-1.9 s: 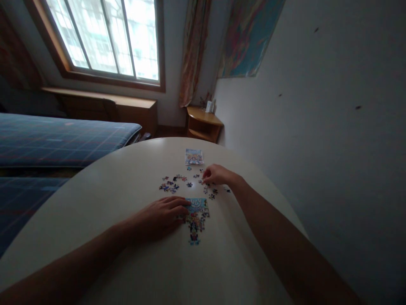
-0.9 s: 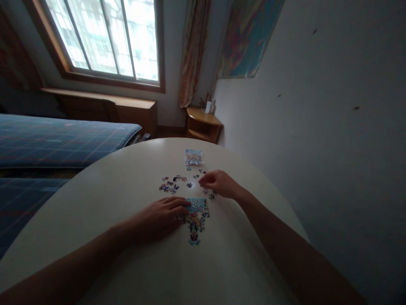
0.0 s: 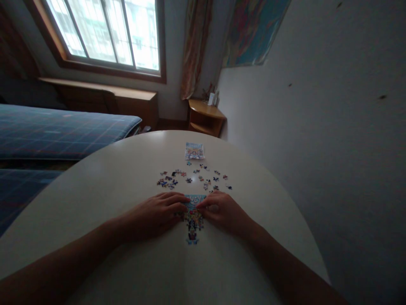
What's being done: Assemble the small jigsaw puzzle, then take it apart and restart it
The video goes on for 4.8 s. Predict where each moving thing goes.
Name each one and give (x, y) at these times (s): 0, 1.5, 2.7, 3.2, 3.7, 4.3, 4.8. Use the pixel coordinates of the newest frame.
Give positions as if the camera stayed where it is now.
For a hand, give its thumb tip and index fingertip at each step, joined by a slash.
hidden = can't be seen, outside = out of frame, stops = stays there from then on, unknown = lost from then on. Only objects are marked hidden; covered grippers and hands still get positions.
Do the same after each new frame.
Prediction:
right hand: (199, 210)/(194, 210) (201, 211)/(198, 201) (229, 183)/(227, 177) (233, 182)/(232, 176) stops

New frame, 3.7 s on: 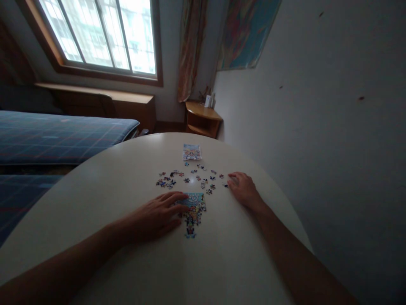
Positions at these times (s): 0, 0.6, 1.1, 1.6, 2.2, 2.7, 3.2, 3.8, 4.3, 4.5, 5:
right hand: (229, 180)/(228, 176) (230, 181)/(228, 176) (229, 180)/(228, 175) (228, 180)/(227, 177) (228, 180)/(227, 176) (212, 178)/(210, 177) (188, 180)/(187, 179) (187, 184)/(188, 184) (187, 185)/(186, 184) stops

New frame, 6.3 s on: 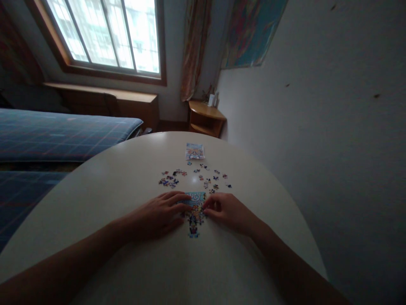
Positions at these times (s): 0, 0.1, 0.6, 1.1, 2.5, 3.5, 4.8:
left hand: (182, 220)/(194, 211) (182, 220)/(194, 211) (181, 219)/(195, 210) (181, 219)/(195, 210) (181, 219)/(193, 207) (181, 218)/(192, 206) (164, 185)/(165, 187)
right hand: (206, 212)/(204, 210) (206, 212)/(204, 208) (206, 211)/(206, 209) (207, 206)/(209, 204) (238, 179)/(237, 174) stops

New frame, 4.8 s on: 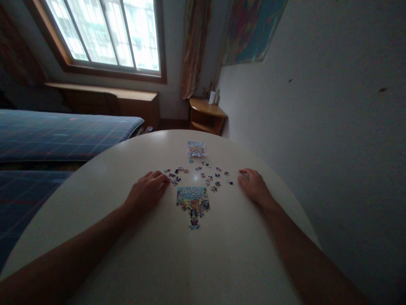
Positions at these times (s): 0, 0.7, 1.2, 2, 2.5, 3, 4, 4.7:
dark multicolored jigsaw piece: hidden (165, 178) (165, 178) (165, 178) (165, 178) (165, 178) (168, 180) (186, 222)
left hand: (166, 183)/(168, 184) (160, 179)/(160, 173) (157, 180)/(161, 172) (157, 180)/(161, 173) (161, 178)/(164, 175) (160, 179)/(164, 176) (166, 184)/(169, 179) (184, 224)/(183, 226)
right hand: (240, 176)/(239, 172) (240, 176)/(238, 172) (240, 176)/(239, 172) (240, 176)/(239, 171) (240, 176)/(239, 172) (240, 176)/(239, 171) (240, 176)/(239, 172) (196, 236)/(190, 223)

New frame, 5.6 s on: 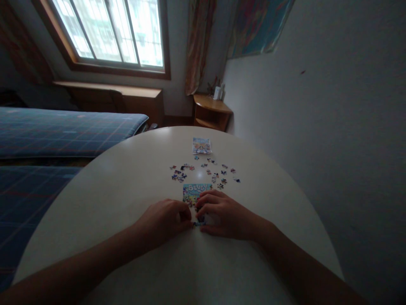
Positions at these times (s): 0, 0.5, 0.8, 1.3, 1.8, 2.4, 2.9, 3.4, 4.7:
left hand: (188, 223)/(186, 225) (184, 231)/(186, 228) (183, 230)/(185, 228) (185, 228)/(187, 228) (187, 215)/(188, 216) (187, 216)/(188, 218) (185, 201)/(183, 201) (174, 178)/(176, 175) (172, 179)/(175, 170)
right hand: (202, 232)/(198, 222) (202, 231)/(198, 222) (201, 230)/(198, 221) (201, 230)/(193, 211) (202, 230)/(193, 211) (202, 230)/(197, 220) (203, 228)/(197, 222) (221, 186)/(218, 181) (245, 174)/(246, 169)

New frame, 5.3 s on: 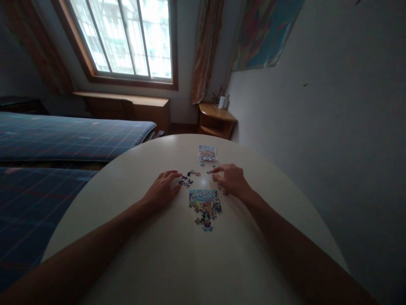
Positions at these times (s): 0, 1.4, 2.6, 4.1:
pinkish jigsaw piece: (197, 174) (197, 173) (194, 206) hidden
right hand: (213, 174)/(212, 173) (198, 177)/(196, 173) (197, 210)/(195, 216) (229, 185)/(228, 181)

